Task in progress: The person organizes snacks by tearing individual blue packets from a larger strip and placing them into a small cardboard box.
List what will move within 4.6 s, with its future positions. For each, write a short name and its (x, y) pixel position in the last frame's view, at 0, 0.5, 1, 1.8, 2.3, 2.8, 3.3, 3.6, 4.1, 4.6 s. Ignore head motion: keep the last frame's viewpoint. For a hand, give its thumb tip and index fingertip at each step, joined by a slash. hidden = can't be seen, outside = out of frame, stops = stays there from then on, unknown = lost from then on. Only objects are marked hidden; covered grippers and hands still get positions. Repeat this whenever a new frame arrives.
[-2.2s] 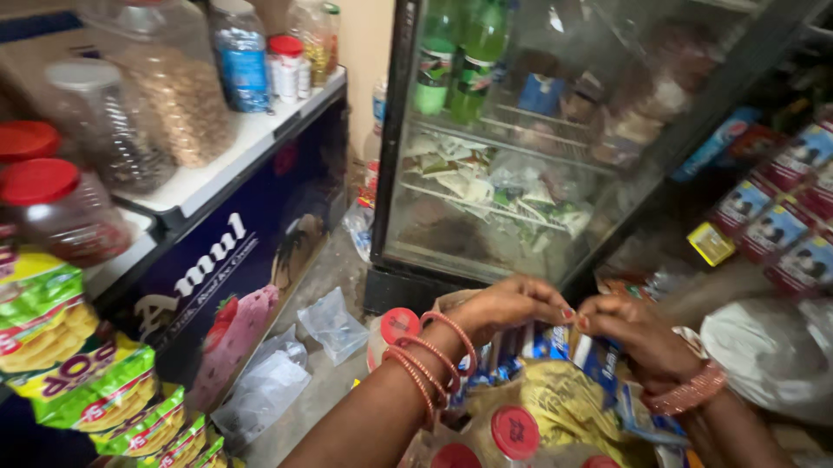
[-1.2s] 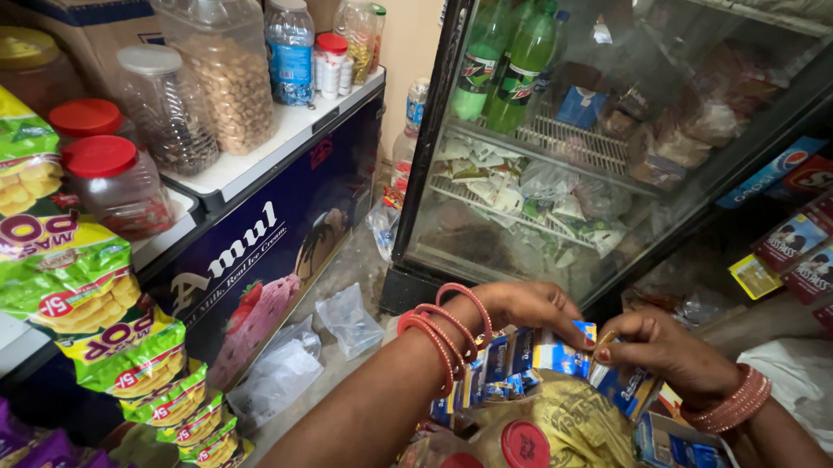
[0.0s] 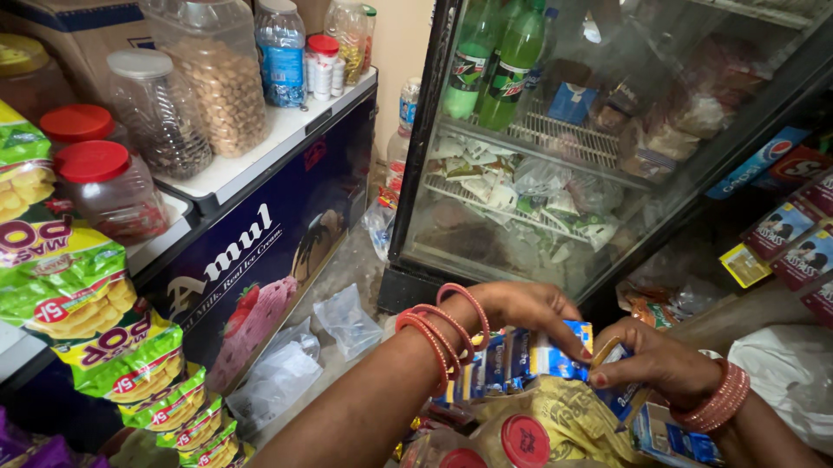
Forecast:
long strip of blue snack packets: (534, 356) (530, 348) (470, 314) (467, 328) (512, 344) (508, 368) (516, 365) (513, 362) (512, 367) (496, 360)
short section of blue snack packets: hidden (609, 378) (571, 393) hidden hidden hidden hidden hidden hidden hidden
left hand: (584, 357)/(570, 358) (567, 351)/(566, 348) (496, 263)/(502, 272) (490, 284)/(494, 290) (517, 335)/(524, 333) (541, 331)/(542, 333) (537, 330)/(523, 325) (532, 343)/(538, 341) (533, 347)/(525, 354) (524, 336)/(525, 342)
right hand: (597, 380)/(594, 376) (586, 367)/(588, 367) (572, 364)/(564, 361) (511, 320)/(497, 311) (570, 302)/(557, 302) (546, 350)/(553, 332) (562, 344)/(564, 341) (568, 327)/(549, 311) (541, 357)/(540, 362) (539, 344)/(533, 348)

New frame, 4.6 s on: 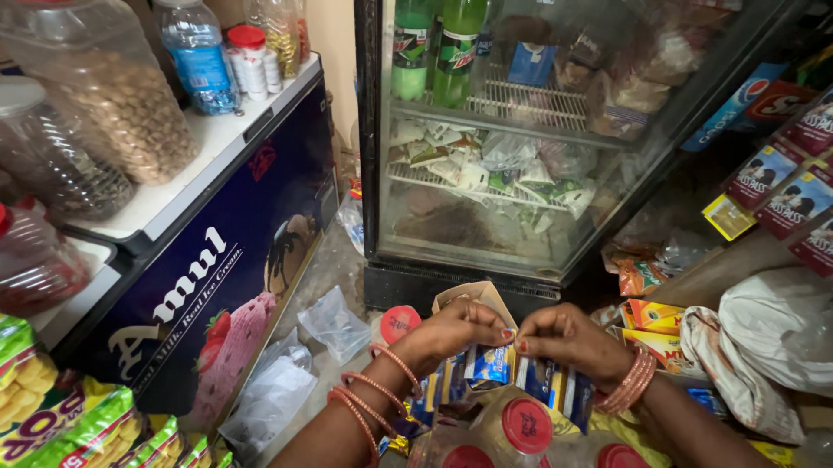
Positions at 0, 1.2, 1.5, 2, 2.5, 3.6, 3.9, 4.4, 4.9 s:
long strip of blue snack packets: (479, 369) (451, 369) (418, 348) (444, 352) (488, 342) (477, 384) (478, 386) (466, 380) (464, 374)
short section of blue snack packets: hidden (558, 410) (562, 400) (495, 343) hidden hidden hidden hidden hidden
left hand: (506, 339)/(507, 345) (495, 334)/(489, 343) (451, 318)/(446, 327) (468, 325)/(467, 329) (483, 345)/(489, 338) (499, 369)/(493, 362) (497, 369)/(497, 368) (493, 376)/(483, 377) (491, 369)/(490, 367)
right hand: (522, 345)/(518, 350) (520, 379)/(516, 378) (541, 366)/(533, 365) (517, 300)/(512, 287) (551, 313)/(542, 281) (512, 378)/(511, 381) (513, 371)/(513, 380) (515, 362)/(512, 367) (511, 381)/(508, 387)

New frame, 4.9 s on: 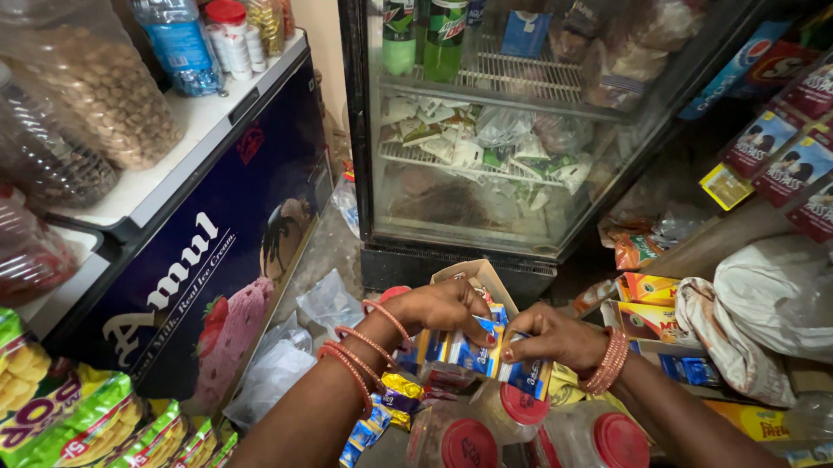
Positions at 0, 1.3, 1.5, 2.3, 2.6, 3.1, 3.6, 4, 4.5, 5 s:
long strip of blue snack packets: (461, 351) (410, 340) (448, 335) (478, 334) (471, 344) (475, 341) (470, 334) (465, 335) (458, 329) (445, 312)
short section of blue snack packets: (526, 372) (496, 320) hidden hidden hidden hidden hidden hidden hidden hidden
short section of blue snack packets: hidden hidden hidden hidden hidden hidden hidden hidden (521, 349) (536, 336)
left hand: (487, 345)/(486, 343) (425, 324)/(425, 324) (466, 319)/(465, 317) (477, 321)/(487, 322) (487, 333)/(494, 329) (492, 318)/(489, 324) (485, 322)/(489, 329) (485, 338)/(481, 337) (483, 324)/(485, 324) (446, 289)/(451, 289)
right hand: (508, 357)/(505, 362) (517, 304)/(537, 286) (490, 334)/(481, 312) (514, 331)/(509, 311) (508, 316)/(497, 293) (507, 328)/(504, 333) (504, 312)/(499, 318) (503, 347)/(498, 348) (504, 334)/(496, 329) (530, 305)/(523, 304)

